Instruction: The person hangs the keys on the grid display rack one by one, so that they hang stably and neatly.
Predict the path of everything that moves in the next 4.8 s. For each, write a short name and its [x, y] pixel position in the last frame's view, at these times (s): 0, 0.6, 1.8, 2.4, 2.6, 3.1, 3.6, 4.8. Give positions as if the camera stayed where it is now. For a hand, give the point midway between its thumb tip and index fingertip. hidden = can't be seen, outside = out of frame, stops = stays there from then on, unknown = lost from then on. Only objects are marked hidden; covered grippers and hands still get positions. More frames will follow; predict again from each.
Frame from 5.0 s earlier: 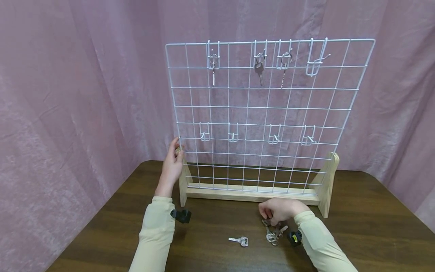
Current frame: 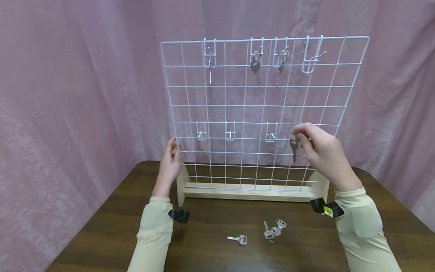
dark silver key on a ring: [294, 147] [322, 81] [310, 73] stops
right hand: [294, 134] [328, 60] [305, 85] [275, 146] [266, 159] [240, 183] [238, 232] [243, 238]

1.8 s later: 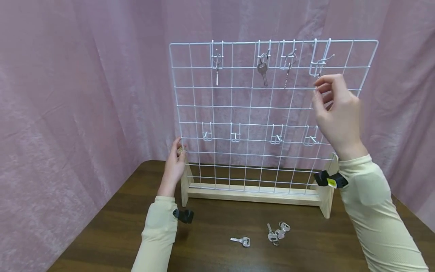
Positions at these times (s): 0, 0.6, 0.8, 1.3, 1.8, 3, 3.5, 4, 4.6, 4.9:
silver key on a ring: [242, 241] [242, 241] [242, 241] [242, 241] [242, 241] [239, 241] [248, 220] [258, 190] [243, 162] [226, 158]
right hand: [312, 88] [280, 149] [270, 161] [244, 185] [241, 234] [246, 240] [246, 213] [257, 184] [241, 154] [224, 148]

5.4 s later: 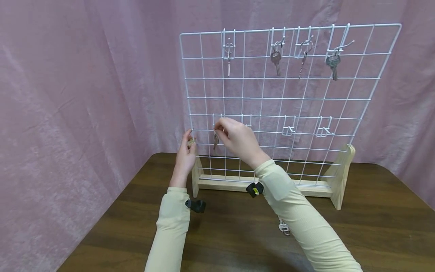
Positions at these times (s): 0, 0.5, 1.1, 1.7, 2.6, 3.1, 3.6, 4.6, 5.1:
right hand: [214, 130] [217, 127] [224, 148] [255, 192] [284, 229] [282, 231] [282, 228] [278, 225] [278, 211]

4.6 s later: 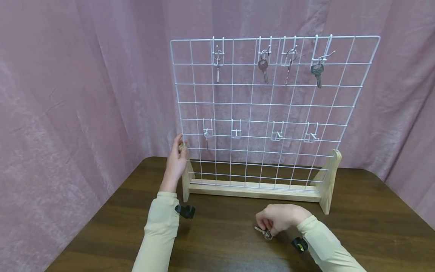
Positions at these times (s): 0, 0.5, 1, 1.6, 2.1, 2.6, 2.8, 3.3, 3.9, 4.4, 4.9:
silver key on a ring: hidden [273, 222] [269, 205] [266, 184] [255, 159] [237, 149] [237, 147] [238, 144] [236, 141] stops
right hand: [267, 229] [267, 215] [264, 194] [264, 174] [252, 153] [234, 140] [235, 136] [236, 133] [242, 145] [251, 175] [262, 200]

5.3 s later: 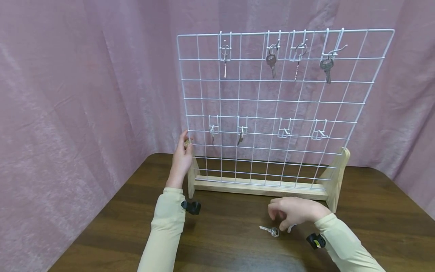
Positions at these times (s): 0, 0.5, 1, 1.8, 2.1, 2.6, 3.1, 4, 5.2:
long silver key on a ring: [271, 230] [266, 229] [266, 231] [267, 228] [265, 223] [269, 209] [271, 188] [290, 143] [286, 142]
right hand: [275, 223] [270, 227] [272, 227] [270, 219] [268, 215] [266, 203] [269, 180] [293, 131] [290, 134]

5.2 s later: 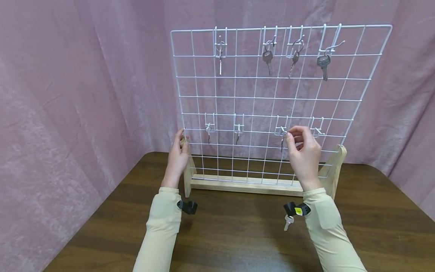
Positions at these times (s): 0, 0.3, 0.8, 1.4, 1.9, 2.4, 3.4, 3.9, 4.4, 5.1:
right hand: [287, 132] [292, 132] [276, 175] [282, 215] [284, 220] [284, 217] [287, 219] [288, 219] [287, 215] [287, 212]

